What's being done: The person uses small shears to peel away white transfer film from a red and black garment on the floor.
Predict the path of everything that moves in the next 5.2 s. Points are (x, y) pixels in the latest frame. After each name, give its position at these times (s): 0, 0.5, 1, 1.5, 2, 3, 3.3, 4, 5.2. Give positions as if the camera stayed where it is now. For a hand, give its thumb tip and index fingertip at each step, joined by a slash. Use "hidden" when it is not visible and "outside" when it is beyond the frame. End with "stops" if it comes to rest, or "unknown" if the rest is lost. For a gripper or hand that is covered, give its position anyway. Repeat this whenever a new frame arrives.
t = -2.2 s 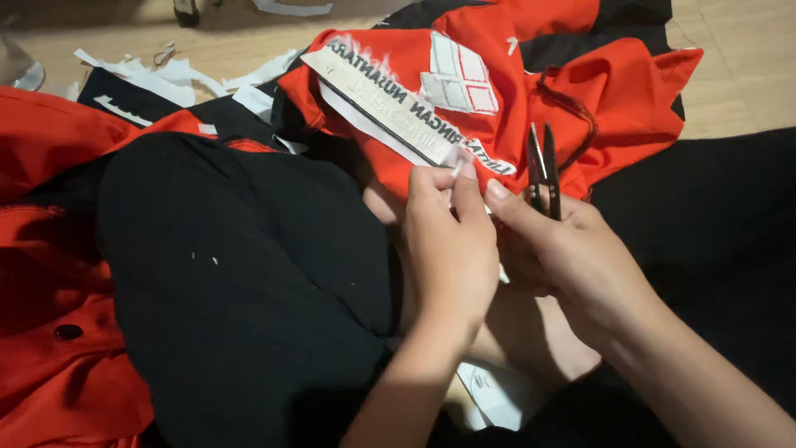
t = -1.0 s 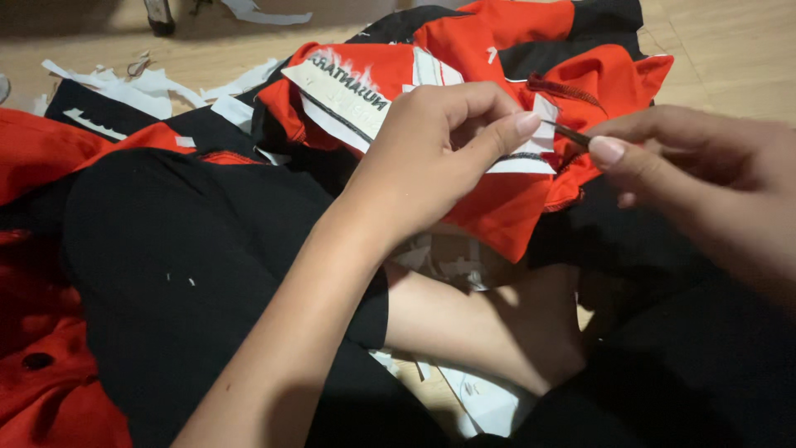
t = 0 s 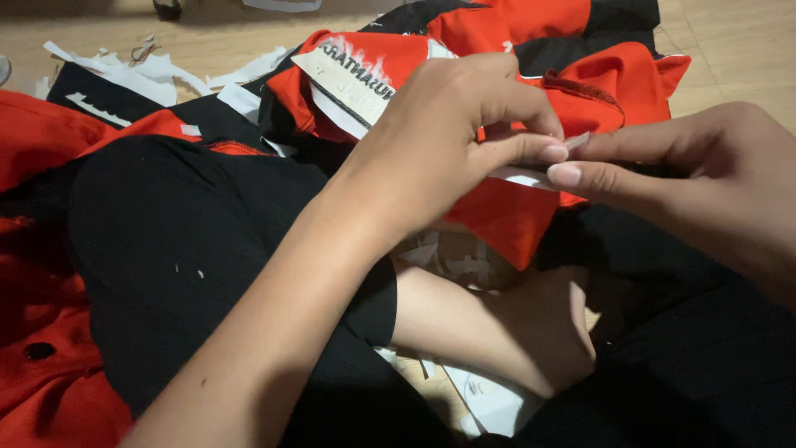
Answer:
black thread snips: (647, 168) (663, 170) (635, 163) (510, 178) (523, 177) (509, 158) (565, 160) (553, 138) (533, 143)
red and black garment with lettering: (529, 87) (527, 83) (532, 85) (518, 87) (510, 112) (533, 110) (502, 104) (496, 119) (494, 101)
wide scrap of white film: (572, 146) (583, 136) (582, 133) (572, 133) (456, 131) (534, 75) (466, 36) (374, 114) (374, 114)
left hand: (567, 147)/(553, 150) (568, 133)/(547, 146) (568, 133)/(561, 140) (561, 132)/(561, 130) (467, 82)/(469, 89) (528, 74)/(531, 78) (453, 30)/(475, 26) (490, 217)/(493, 189) (485, 174)/(484, 171)
right hand: (556, 178)/(545, 155) (575, 174)/(565, 141) (547, 169)/(528, 160) (530, 181)/(505, 177) (526, 194)/(520, 169) (484, 177)/(497, 158) (505, 151)/(500, 152) (558, 156)/(546, 159) (520, 169)/(544, 183)

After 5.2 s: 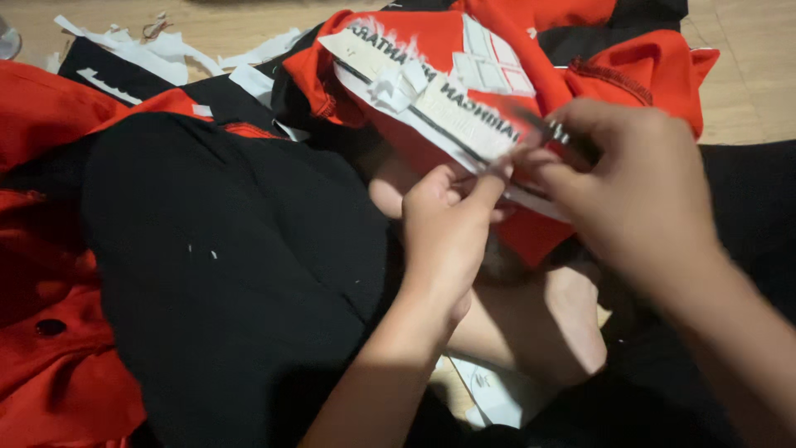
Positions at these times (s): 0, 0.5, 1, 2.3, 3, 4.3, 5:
black thread snips: (556, 134) (569, 120) (559, 122) (632, 92) (587, 110) (603, 159) (588, 179)
red and black garment with lettering: (516, 90) (519, 85) (518, 86) (506, 108) (514, 99) (518, 102) (554, 111)
left hand: (503, 165)/(501, 162) (522, 125)/(523, 119) (523, 131)/(520, 120) (481, 162)/(463, 194) (525, 163)/(512, 199) (557, 183)/(552, 187) (552, 174)/(564, 158)
right hand: (541, 161)/(565, 176) (590, 127)/(574, 130) (583, 125)/(566, 144) (592, 86)/(585, 140) (548, 100)/(559, 143) (616, 181)/(615, 154) (607, 209)/(601, 172)

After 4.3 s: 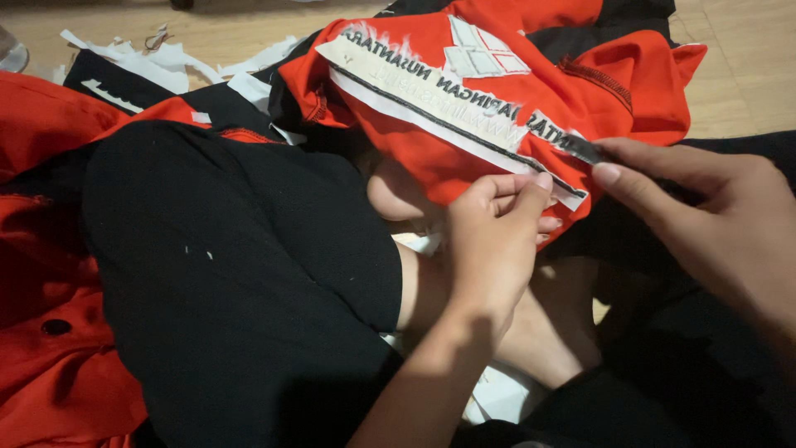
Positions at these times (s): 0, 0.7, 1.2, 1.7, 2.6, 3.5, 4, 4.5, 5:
black thread snips: (587, 152) (574, 172) (608, 156) (598, 132) (576, 141) (575, 123) (624, 142) (642, 121) (640, 189)
red and black garment with lettering: (504, 100) (538, 106) (532, 88) (535, 98) (531, 97) (534, 102) (503, 102) (510, 109) (508, 100)
short scrap of white film: hidden hidden hidden hidden hidden hidden hidden (557, 206) (586, 180)
left hand: (544, 176)/(541, 181) (540, 169)/(550, 152) (562, 141)/(554, 150) (563, 140)/(554, 81) (569, 154)/(527, 89) (564, 166)/(536, 99) (461, 105)/(452, 128) (540, 180)/(511, 194) (571, 184)/(542, 170)
right hand: (600, 172)/(599, 146) (593, 199)/(587, 165) (616, 182)/(617, 141) (612, 153)/(607, 115) (597, 146)/(576, 127) (587, 131)/(565, 124) (569, 139)/(567, 146) (663, 130)/(614, 140) (653, 220)/(653, 162)

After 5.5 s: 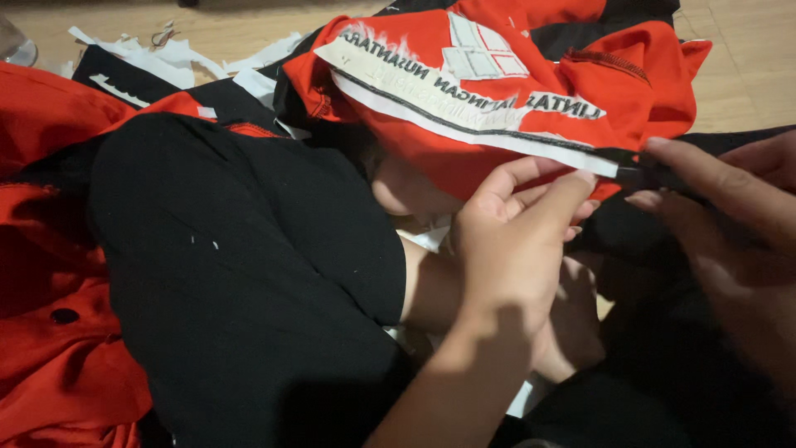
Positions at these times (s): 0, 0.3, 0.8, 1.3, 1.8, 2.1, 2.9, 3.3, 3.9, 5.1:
black thread snips: (641, 173) (623, 176) (615, 178) (601, 172) (571, 171) (560, 157) (556, 171) (522, 152) (525, 155) (525, 164)
short scrap of white film: (597, 164) (586, 172) (584, 177) (580, 176) (575, 186) (556, 212) hidden hidden hidden hidden
left hand: (586, 173)/(567, 166) (569, 163)/(566, 188) (586, 177)/(594, 194) (600, 178)/(607, 200) (601, 204)/(613, 222) (586, 201)/(594, 283) (536, 179)/(546, 194) (547, 167)/(559, 193) (542, 186)/(567, 226) (479, 149)/(480, 159)
right hand: (652, 199)/(665, 139) (627, 197)/(637, 147) (615, 197)/(623, 151) (624, 180)/(604, 148) (596, 186)/(581, 154) (557, 176)/(568, 134) (569, 167)/(563, 144) (582, 159)/(545, 137) (566, 167)/(542, 136) (534, 166)/(537, 134)

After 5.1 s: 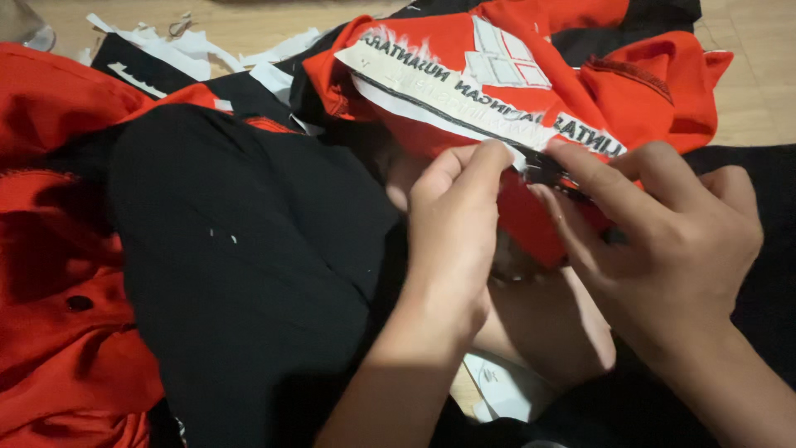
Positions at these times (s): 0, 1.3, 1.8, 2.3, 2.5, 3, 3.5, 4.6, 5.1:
black thread snips: (547, 171) (542, 162) (510, 130) (476, 122) (492, 130) (498, 143) (504, 144) (490, 140) (488, 147)
long narrow strip of white film: (512, 157) (514, 146) (520, 158) (512, 161) (510, 143) (490, 161) (491, 154) (495, 140) (494, 136)
left hand: (502, 154)/(503, 164) (500, 139)/(504, 148) (506, 152)/(504, 166) (496, 141)/(497, 161) (453, 117)/(490, 152) (445, 128)/(446, 142) (439, 135)/(420, 124) (456, 124)/(435, 118) (456, 134)/(438, 119)
right hand: (555, 172)/(561, 141) (535, 167)/(535, 131) (546, 151)/(518, 113) (513, 126)/(495, 115) (492, 131)/(504, 118) (547, 162)/(504, 121) (513, 165)/(504, 118) (483, 149)/(495, 114) (490, 158)/(494, 118)

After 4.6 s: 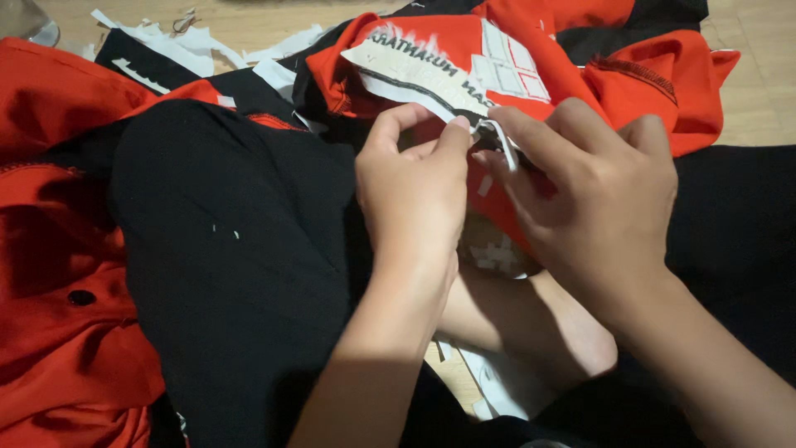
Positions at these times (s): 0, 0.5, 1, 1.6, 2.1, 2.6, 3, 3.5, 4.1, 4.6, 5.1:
black thread snips: (495, 137) (493, 144) (492, 143) (485, 139) (470, 127) (519, 164) (516, 170) (544, 176) (583, 177) (562, 148) (520, 125)
long narrow strip of white film: (500, 137) (499, 133) (506, 120) (480, 133) (476, 129) (498, 180) (493, 185) (442, 191) hidden hidden hidden
left hand: (461, 121)/(440, 114) (460, 131)/(442, 116) (453, 100)/(442, 142) (464, 138)/(469, 151) (458, 130)/(470, 144) (469, 118)/(468, 165) (465, 132)/(462, 172) (468, 159)/(455, 171) (446, 114)/(437, 134) (455, 102)/(418, 94) (459, 113)/(416, 95)
right hand: (488, 146)/(500, 111) (494, 156)/(499, 115) (488, 150)/(496, 117) (491, 141)/(483, 111) (478, 135)/(482, 115) (498, 175)/(510, 143) (538, 191)/(515, 147) (579, 193)/(535, 149) (620, 206)/(576, 149) (542, 173)/(555, 114) (507, 129)/(518, 100)

